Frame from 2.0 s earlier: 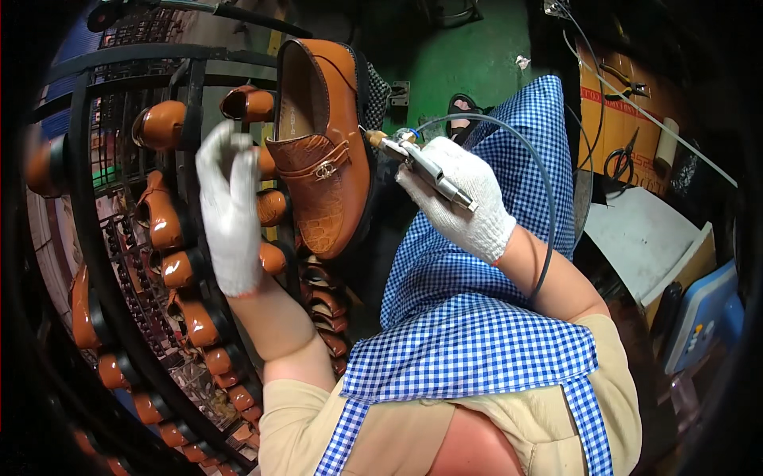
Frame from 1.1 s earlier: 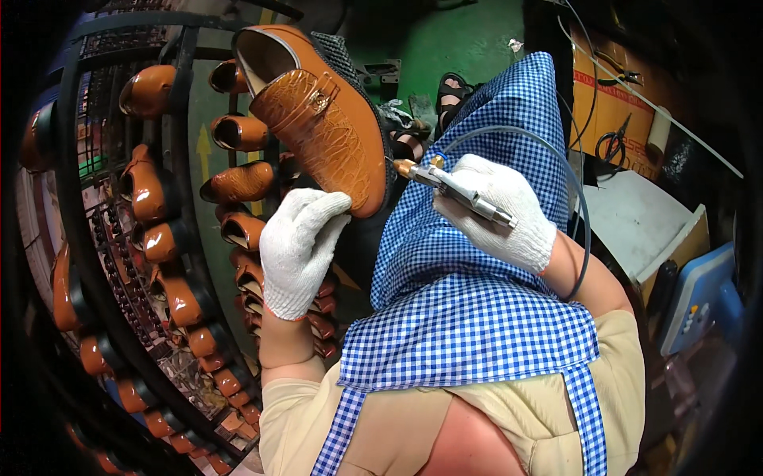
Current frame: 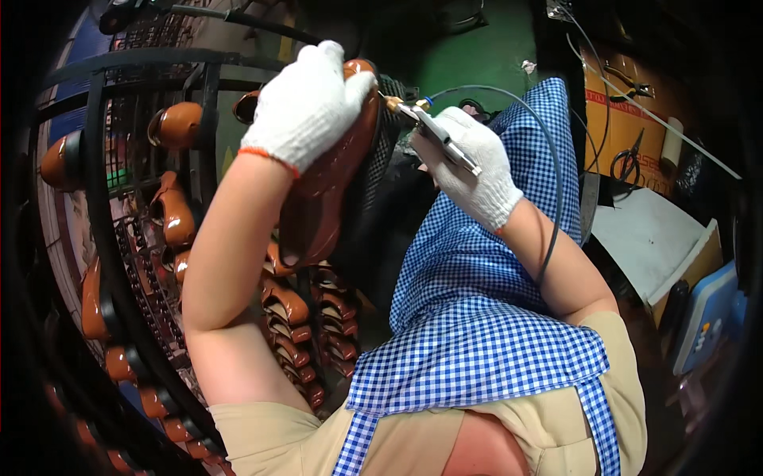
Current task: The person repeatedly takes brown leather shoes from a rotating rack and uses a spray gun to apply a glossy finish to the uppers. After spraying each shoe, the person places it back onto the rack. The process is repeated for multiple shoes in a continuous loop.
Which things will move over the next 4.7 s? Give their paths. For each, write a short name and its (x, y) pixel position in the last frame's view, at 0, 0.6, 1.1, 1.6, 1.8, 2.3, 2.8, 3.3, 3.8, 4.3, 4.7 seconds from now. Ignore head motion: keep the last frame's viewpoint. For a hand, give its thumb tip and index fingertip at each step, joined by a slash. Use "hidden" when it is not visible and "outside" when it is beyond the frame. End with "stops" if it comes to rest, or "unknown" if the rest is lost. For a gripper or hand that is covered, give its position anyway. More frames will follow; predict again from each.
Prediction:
metal spray gun with hose: (432, 129) (409, 208) (458, 169) (460, 165) (465, 206) (428, 192) (432, 218) (436, 157) (461, 223) (452, 213) (459, 158)
brown leather loafer: (328, 167) (324, 177) (332, 184) (318, 195) (326, 188) (335, 184) (334, 184) (337, 182) (337, 181) (342, 179) (343, 183)
black mesh turntable plate: (379, 155) (364, 137) (368, 153) stops
left hand: (370, 77)/(332, 71) (326, 77)/(287, 88) (288, 197)/(277, 182) (368, 283)/(355, 263) (378, 281)/(364, 261) (382, 281)/(366, 268) (381, 282)/(363, 269) (384, 281)/(367, 266) (386, 279)/(366, 267) (386, 281)/(368, 267) (383, 286)/(366, 270)
right hand: (414, 149)/(419, 136) (393, 220)/(402, 211) (440, 181)/(446, 170) (440, 179)/(442, 175) (444, 224)/(442, 212) (413, 220)/(408, 199) (418, 242)/(419, 227) (432, 174)/(439, 168) (444, 245)/(441, 230) (433, 229)/(432, 215) (448, 176)/(447, 165)

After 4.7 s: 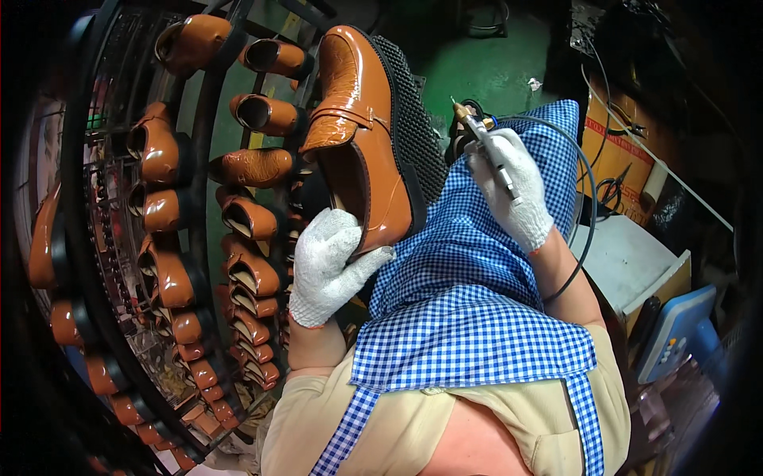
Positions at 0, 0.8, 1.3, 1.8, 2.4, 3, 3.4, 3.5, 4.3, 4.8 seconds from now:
metal spray gun with hose: (486, 143) (509, 144) (521, 122) (457, 125) (474, 109) (424, 105) (404, 120) (404, 116) (428, 120) (486, 134)
brown leather loafer: (360, 140) (350, 136) (294, 124) hidden (43, 142) stops
left hand: (387, 257)/(374, 236) (377, 250)/(363, 226) (357, 260)/(319, 252) unknown
right hand: (472, 157)/(472, 147) (469, 165)/(474, 135) (489, 135)/(491, 110) (437, 150)/(447, 123) (441, 143)/(461, 107) (393, 138)/(420, 89) (400, 154)/(415, 106) (399, 156)/(415, 112) (415, 161)/(442, 121) (459, 154)/(470, 137)

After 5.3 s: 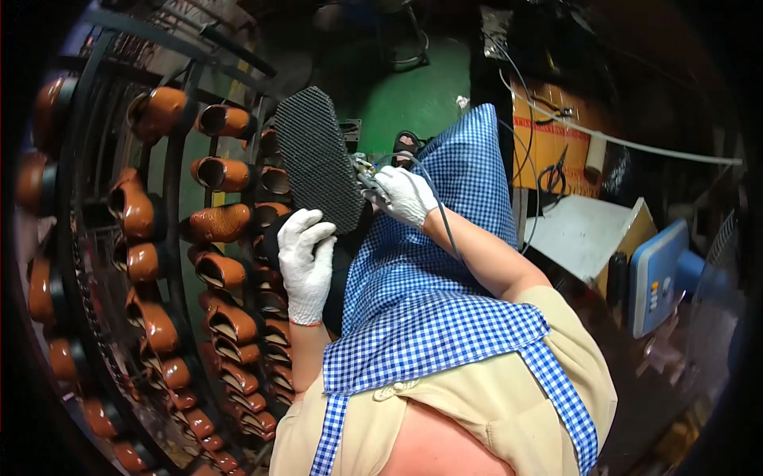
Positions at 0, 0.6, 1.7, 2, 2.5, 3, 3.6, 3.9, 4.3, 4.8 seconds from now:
metal spray gun with hose: (370, 181) (403, 145) (388, 149) (388, 147) (410, 192) (398, 215) (389, 222) (407, 231) (431, 227) (435, 171)
brown leather loafer: (43, 286) (43, 286) (118, 278) (279, 159) (292, 165) (292, 169) (291, 166) (298, 168) (320, 159) (369, 128)
black mesh turntable plate: (320, 158) (178, 260) (178, 260) (178, 260) (178, 260) (178, 260) (178, 260) (361, 151) (393, 119) (422, 93)
left hand: (331, 240)/(330, 229) (219, 266)/(191, 258) (229, 338)/(167, 334) (340, 229)/(322, 217) (321, 250)/(300, 235) (303, 258)/(293, 249) (300, 260)/(291, 252) (304, 260)/(309, 243) (336, 221)/(348, 199) (358, 133)/(366, 107)
right hand: (372, 197)/(376, 184) (389, 158)/(383, 150) (376, 165)/(375, 151) (374, 165)/(373, 152) (401, 215)/(403, 196) (385, 235)/(387, 224) (375, 239)/(378, 231) (393, 247)/(400, 243) (414, 244)/(424, 237) (418, 182)/(423, 176)

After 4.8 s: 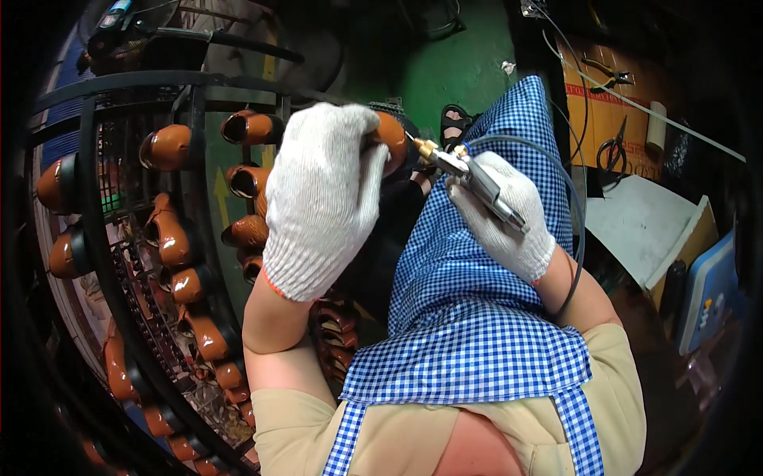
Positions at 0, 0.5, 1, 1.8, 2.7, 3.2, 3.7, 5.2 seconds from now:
metal spray gun with hose: (470, 178) (403, 147) (433, 217) (488, 236) (426, 122) (408, 159) (405, 203) (415, 143)
brown leather loafer: (379, 143) (322, 174) (322, 179) (320, 168) (334, 169) (321, 174) (321, 176) (91, 339)
black mesh turntable plate: (403, 131) (358, 165) (357, 146) (360, 144) (382, 135) (364, 175) (357, 142) (352, 164)
left hand: (368, 150)/(368, 121) (310, 87)/(287, 71) (339, 273)/(323, 246) (388, 229)/(404, 184) (365, 84)/(322, 75) (330, 77)/(282, 86) (306, 80)/(263, 89) (126, 347)/(116, 349)
right hand: (450, 193)/(456, 185) (387, 167)/(390, 155) (422, 232)/(429, 226) (475, 255)/(483, 246) (405, 140)/(411, 131) (389, 174)/(392, 163) (389, 218)/(391, 204) (405, 160)/(409, 141)

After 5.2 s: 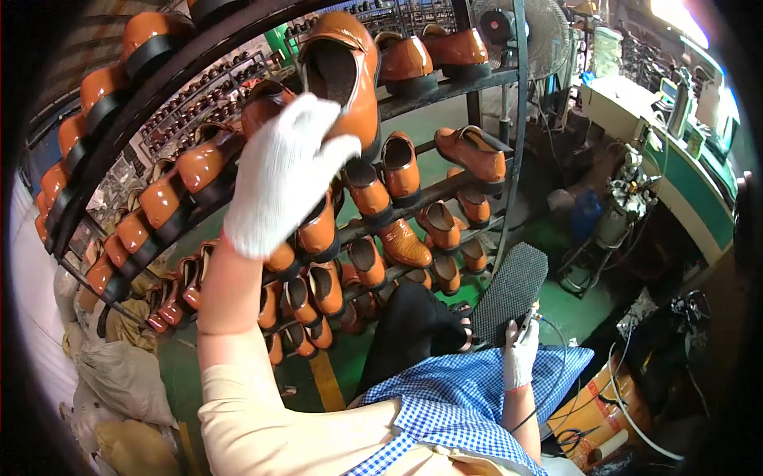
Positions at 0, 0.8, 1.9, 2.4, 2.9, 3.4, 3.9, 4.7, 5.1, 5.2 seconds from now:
metal spray gun with hose: (526, 324) (532, 329) (522, 360) (521, 344) (504, 361) (504, 373) (526, 395) (552, 319) (531, 342) (525, 351)
brown leather loafer: (265, 107) (264, 144) (507, 284) (500, 282) (496, 282) (504, 289) (531, 296) (513, 288) (504, 283) (502, 283)
black mesh turntable plate: (510, 295) (510, 295) (510, 295) (510, 295) (510, 295) (512, 302) (533, 297) (538, 294) (544, 290) (545, 294)
left hand: (352, 145)/(335, 123) (260, 123)/(249, 129) (458, 334)/(469, 320) (443, 331)/(453, 320) (441, 332)/(450, 319) (451, 334)/(473, 328) (516, 341)/(542, 341) (571, 248)/(565, 237) (476, 266)/(480, 252) (446, 292)/(459, 275)
right hand: (512, 324)/(524, 319) (518, 326)/(526, 319) (507, 365)/(512, 358) (510, 345)/(511, 339) (493, 362)/(495, 357) (493, 373)/(494, 373) (514, 389)/(515, 390) (540, 315)/(541, 315) (518, 340)/(524, 335) (512, 348)/(517, 344)

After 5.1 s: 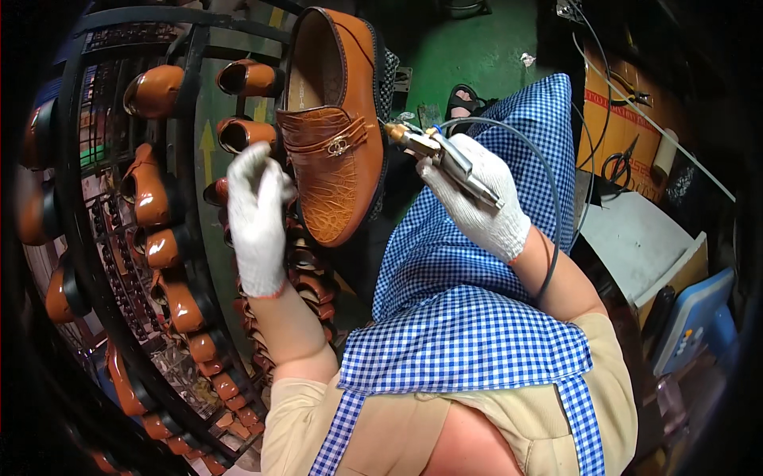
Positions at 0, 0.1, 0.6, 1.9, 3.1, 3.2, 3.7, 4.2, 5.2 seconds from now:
metal spray gun with hose: (444, 158) (450, 172) (468, 216) (420, 123) (449, 147) (435, 145) (456, 157) (416, 155) (465, 149)
brown leather loafer: (334, 129) (340, 125) (337, 136) (311, 139) (309, 143) (309, 145) (314, 155) (322, 147) (323, 147)
black mesh turntable plate: (387, 81) (401, 79) (366, 72) (366, 141) (363, 133) stops
left hand: (275, 167)/(267, 145) (294, 213)/(281, 186) (346, 246)/(360, 225) (355, 36)/(308, 35) (314, 247)/(303, 216) (330, 258)/(320, 229) (350, 252)/(337, 236) (366, 253)/(350, 241) (357, 253)/(345, 241)
right hand: (423, 173)/(426, 159) (428, 186)/(431, 174) (448, 232)/(457, 224) (399, 134)/(407, 123) (431, 163)/(442, 150) (422, 158)/(432, 148) (437, 179)/(434, 164) (396, 181)/(396, 163) (443, 166)/(447, 151)

